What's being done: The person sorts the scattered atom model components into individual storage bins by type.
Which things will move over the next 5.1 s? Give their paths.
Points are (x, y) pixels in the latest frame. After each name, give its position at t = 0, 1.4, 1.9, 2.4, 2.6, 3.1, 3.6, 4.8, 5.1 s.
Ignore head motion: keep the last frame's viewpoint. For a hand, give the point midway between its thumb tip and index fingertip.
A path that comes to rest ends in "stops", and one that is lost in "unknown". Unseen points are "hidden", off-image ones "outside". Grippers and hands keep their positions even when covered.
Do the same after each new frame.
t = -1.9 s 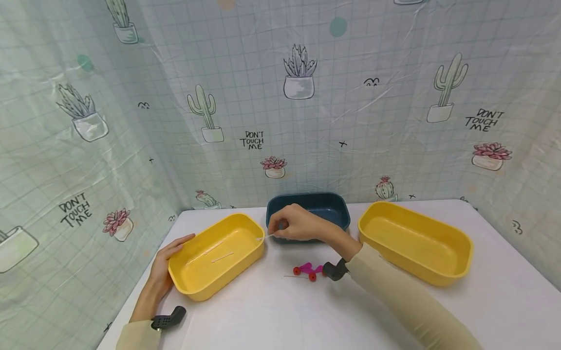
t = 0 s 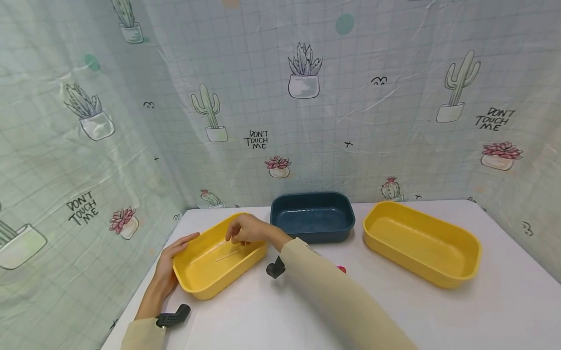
thin white stick: (227, 243) (223, 255) stops
right hand: (228, 242) (228, 249) (227, 249) (226, 245) (225, 243) (229, 240) (235, 239) (264, 244) (276, 250)

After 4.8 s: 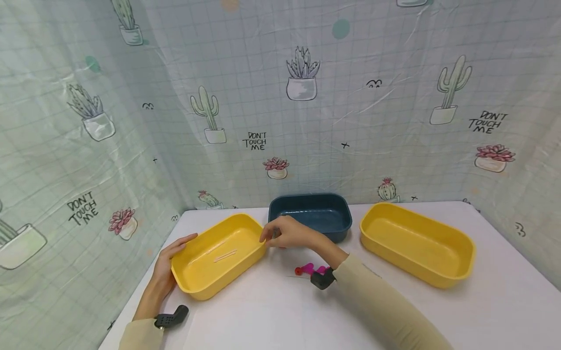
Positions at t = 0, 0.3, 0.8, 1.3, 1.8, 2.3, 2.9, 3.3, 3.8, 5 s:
right hand: (262, 245) (273, 250) (293, 264) (301, 275) (303, 278) (302, 279) (300, 280) (301, 281) (300, 278) (298, 264)

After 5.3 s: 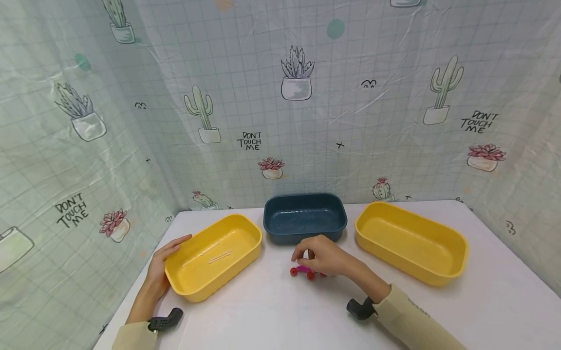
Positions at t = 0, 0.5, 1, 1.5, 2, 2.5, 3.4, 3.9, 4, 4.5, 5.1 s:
thin white stick: (295, 263) (291, 256) (288, 248) (269, 243) (258, 239) (247, 235) (225, 242) (218, 247) (217, 247) (215, 251) (214, 251)
right hand: (294, 263) (293, 258) (282, 252) (274, 245) (262, 239) (246, 235) (228, 237) (222, 241) (221, 242) (221, 246) (220, 248)

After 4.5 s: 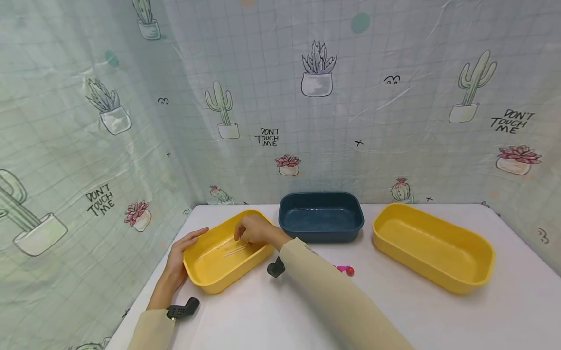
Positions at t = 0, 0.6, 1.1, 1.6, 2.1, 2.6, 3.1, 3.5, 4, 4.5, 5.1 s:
left hand: (200, 233) (200, 234) (200, 234) (200, 234) (200, 234) (200, 233) (200, 234) (200, 234) (200, 233) (190, 224) (240, 212)
right hand: (237, 241) (236, 243) (236, 242) (236, 240) (232, 241) (237, 243) (249, 245) (265, 246) (294, 248) (327, 252) (339, 263)

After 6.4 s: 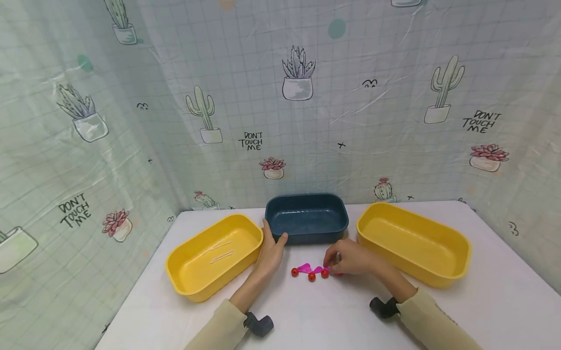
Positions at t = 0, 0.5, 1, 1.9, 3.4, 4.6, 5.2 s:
pink teardrop-shaped model piece: (330, 269) (330, 269) (329, 268) (327, 259) (316, 233) (292, 212) (285, 213)
right hand: (324, 271) (324, 271) (324, 271) (326, 262) (316, 234) (292, 209) (284, 210)

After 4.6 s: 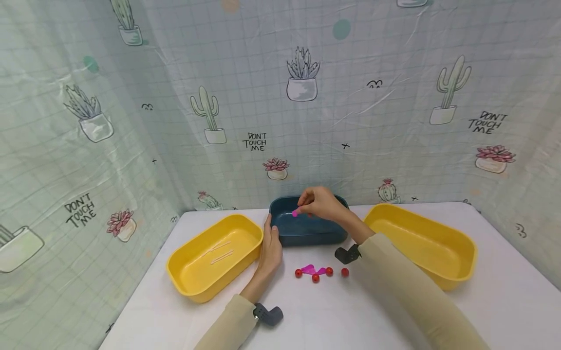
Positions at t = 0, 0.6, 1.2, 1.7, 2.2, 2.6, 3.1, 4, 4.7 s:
pink teardrop-shaped model piece: (295, 213) (289, 214) (287, 222) stops
right hand: (296, 210) (288, 211) (286, 219) (287, 221) (286, 221) (287, 223) (287, 223) (291, 212) (306, 240)

